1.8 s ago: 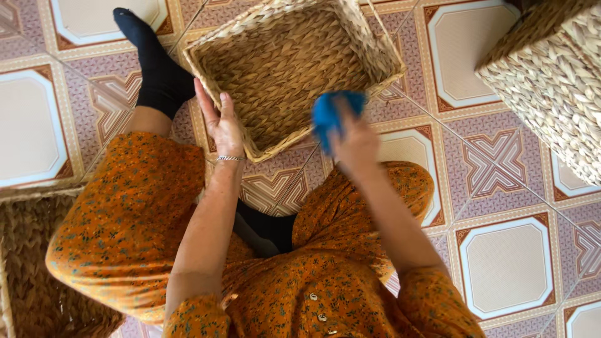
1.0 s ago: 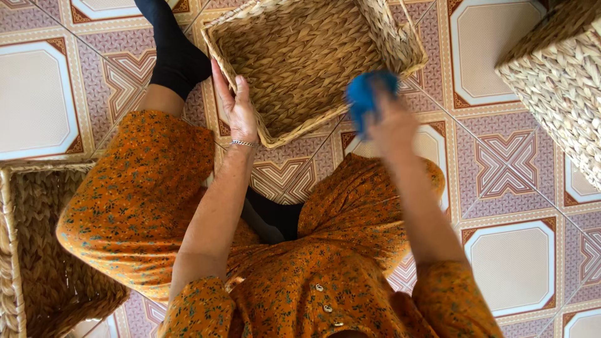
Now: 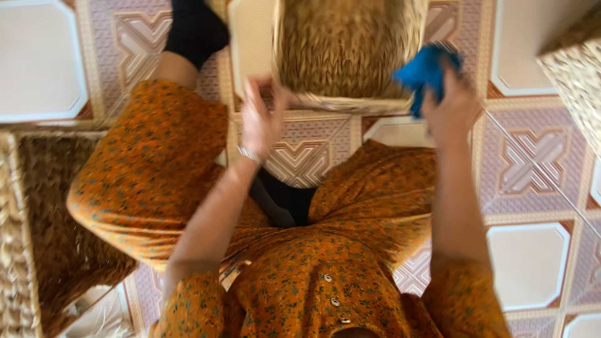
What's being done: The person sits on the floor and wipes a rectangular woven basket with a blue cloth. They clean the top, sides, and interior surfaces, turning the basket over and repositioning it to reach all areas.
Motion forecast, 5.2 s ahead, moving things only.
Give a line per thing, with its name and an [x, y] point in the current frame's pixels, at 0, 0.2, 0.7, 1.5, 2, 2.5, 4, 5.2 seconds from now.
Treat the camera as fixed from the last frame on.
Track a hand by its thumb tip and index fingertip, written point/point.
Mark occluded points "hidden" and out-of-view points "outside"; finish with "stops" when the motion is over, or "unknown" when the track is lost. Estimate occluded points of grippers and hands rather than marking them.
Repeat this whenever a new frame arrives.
rectangular woven basket: [349, 47] [332, 53] [338, 51] [345, 42] [336, 26] [304, 30] outside outside
blue cloth: [427, 75] [468, 65] [318, 124] [336, 127] [440, 91] outside outside outside
left hand: [281, 89]/[256, 62] [314, 133]/[294, 98] [314, 133]/[313, 110] [312, 139]/[316, 97] [336, 109]/[327, 119] outside/[224, 28] outside outside
right hand: [427, 89]/[443, 57] [456, 69]/[479, 42] [317, 145]/[322, 112] [340, 138]/[344, 111] [451, 81]/[471, 64] [375, 5]/outside outside outside

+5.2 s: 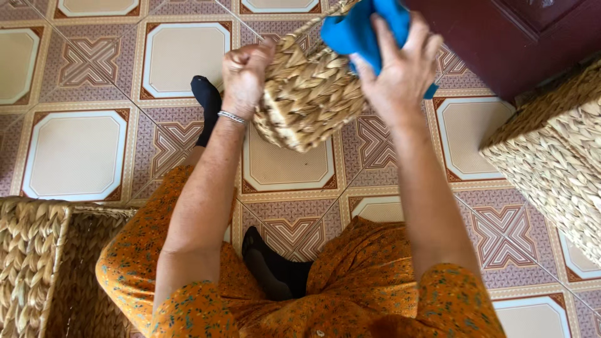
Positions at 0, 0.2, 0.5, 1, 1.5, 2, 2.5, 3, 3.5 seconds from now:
rectangular woven basket: [315, 84] [314, 88] [331, 70] [316, 82] [314, 86] [333, 64] [332, 81] [345, 141] [356, 144]
blue cloth: [366, 33] [372, 28] [274, 125] [343, 42] [337, 64] [285, 111] [436, 108] [402, 120] [291, 153]
left hand: [265, 48]/[258, 75] [268, 46]/[260, 76] [261, 43]/[263, 70] [265, 46]/[261, 77] [265, 42]/[267, 69] [256, 37]/[258, 67] [229, 83]/[243, 69] [276, 180]/[279, 177] [311, 196]/[279, 173]
right hand: [354, 60]/[379, 21] [368, 51]/[383, 15] [287, 143]/[276, 123] [359, 65]/[364, 39] [355, 77]/[345, 55] [293, 130]/[282, 110] [434, 111]/[444, 100] [400, 136]/[410, 115] [289, 165]/[289, 147]

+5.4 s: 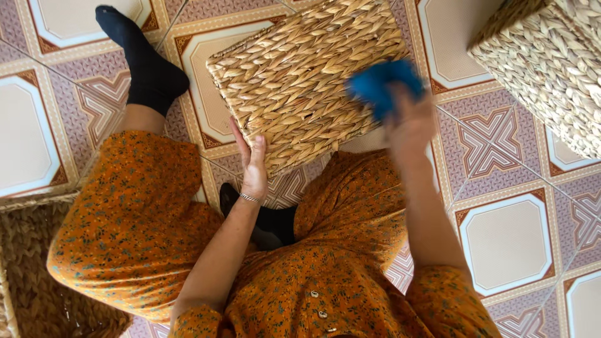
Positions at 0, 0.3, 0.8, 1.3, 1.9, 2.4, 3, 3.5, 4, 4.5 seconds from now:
rectangular woven basket: [310, 80] [316, 80] [311, 73] [312, 76] [316, 76] [312, 70] [318, 66] [313, 73] [302, 44] [288, 51]
blue cloth: [385, 86] [311, 125] [363, 100] [389, 63] [371, 68] [293, 66] [210, 95] outside outside outside
left hand: [253, 137]/[231, 120] [246, 136]/[235, 118] [281, 134]/[274, 121] [329, 132]/[326, 131] [330, 151]/[333, 146] [258, 139]/[218, 114] [272, 138]/[237, 121] [256, 124]/[221, 107] [256, 121]/[184, 79] [279, 136]/[199, 89]
right hand: [381, 116]/[389, 86] [323, 150]/[314, 130] [365, 121]/[375, 97] [367, 97]/[401, 59] [350, 97]/[369, 72] [310, 79]/[305, 69] [211, 108]/[201, 97] outside outside [423, 2]/outside

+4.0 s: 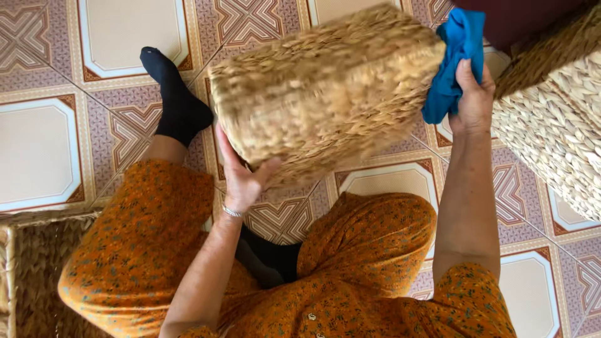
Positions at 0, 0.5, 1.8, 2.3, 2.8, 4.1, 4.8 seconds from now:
rectangular woven basket: [324, 99] [316, 107] [335, 102] [316, 108] [322, 104] [325, 99] [364, 88]
blue cloth: [455, 64] [429, 62] [228, 111] [324, 64] [366, 72] [435, 77] [338, 131]
left hand: [278, 161]/[221, 121] [299, 176]/[239, 133] [293, 170]/[228, 139] [292, 170]/[224, 142] [299, 168]/[230, 141] [272, 165]/[227, 138] [217, 125]/[199, 96]
right hand: [458, 66]/[457, 56] [431, 76]/[443, 69] [243, 119]/[242, 104] [333, 75]/[338, 82] [380, 69]/[374, 83] [443, 72]/[445, 69] [331, 145]/[352, 133]

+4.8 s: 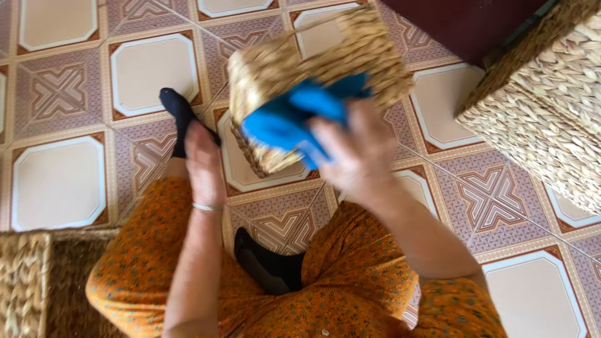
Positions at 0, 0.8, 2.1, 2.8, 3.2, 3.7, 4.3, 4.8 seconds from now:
rectangular woven basket: [319, 84] [288, 99] [282, 113] [272, 109] [284, 94] [284, 108] [297, 114] [290, 148]
blue cloth: [299, 117] [249, 117] [315, 8] [304, 65] [221, 150] [323, 31] [384, 92] [352, 106]
left hand: [212, 137]/[197, 115] [211, 92]/[206, 124] [204, 91]/[202, 128] [200, 89]/[200, 123] [187, 84]/[198, 108] [205, 91]/[203, 107] [204, 151]/[224, 135] [194, 182]/[220, 175]
right hand: [296, 132]/[309, 117] [262, 122]/[275, 116] [311, 8]/outside [313, 70]/[328, 60] [236, 163]/[243, 152] [333, 31]/[348, 21] [390, 84]/[399, 74] [355, 107]/[362, 96]

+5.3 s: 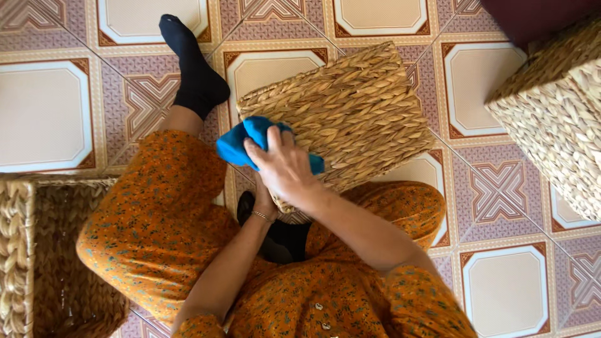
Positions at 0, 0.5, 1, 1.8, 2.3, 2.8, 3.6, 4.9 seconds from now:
rectangular woven basket: [338, 122] [334, 132] [333, 125] [523, 129] [527, 211] [540, 197] hidden hidden
blue cloth: [255, 143] [378, 71] [367, 104] outside [584, 287] [585, 236] [377, 145] [352, 148]
rectangular woven basket: [52, 261] [52, 261] [52, 261] [52, 261] [52, 261] [52, 261] [52, 261] [214, 121]
left hand: [253, 166]/[279, 156] [257, 163]/[279, 160] [258, 162]/[278, 155] [452, 142]/[423, 85] [480, 202]/[483, 149] [475, 202]/[482, 163] outside [208, 179]/[163, 140]
right hand: [256, 148]/[249, 140] [382, 76]/[375, 94] [377, 118]/[376, 105] outside [590, 288]/[597, 280] [564, 246]/[586, 243] [393, 133]/[372, 130] [363, 135]/[353, 132]

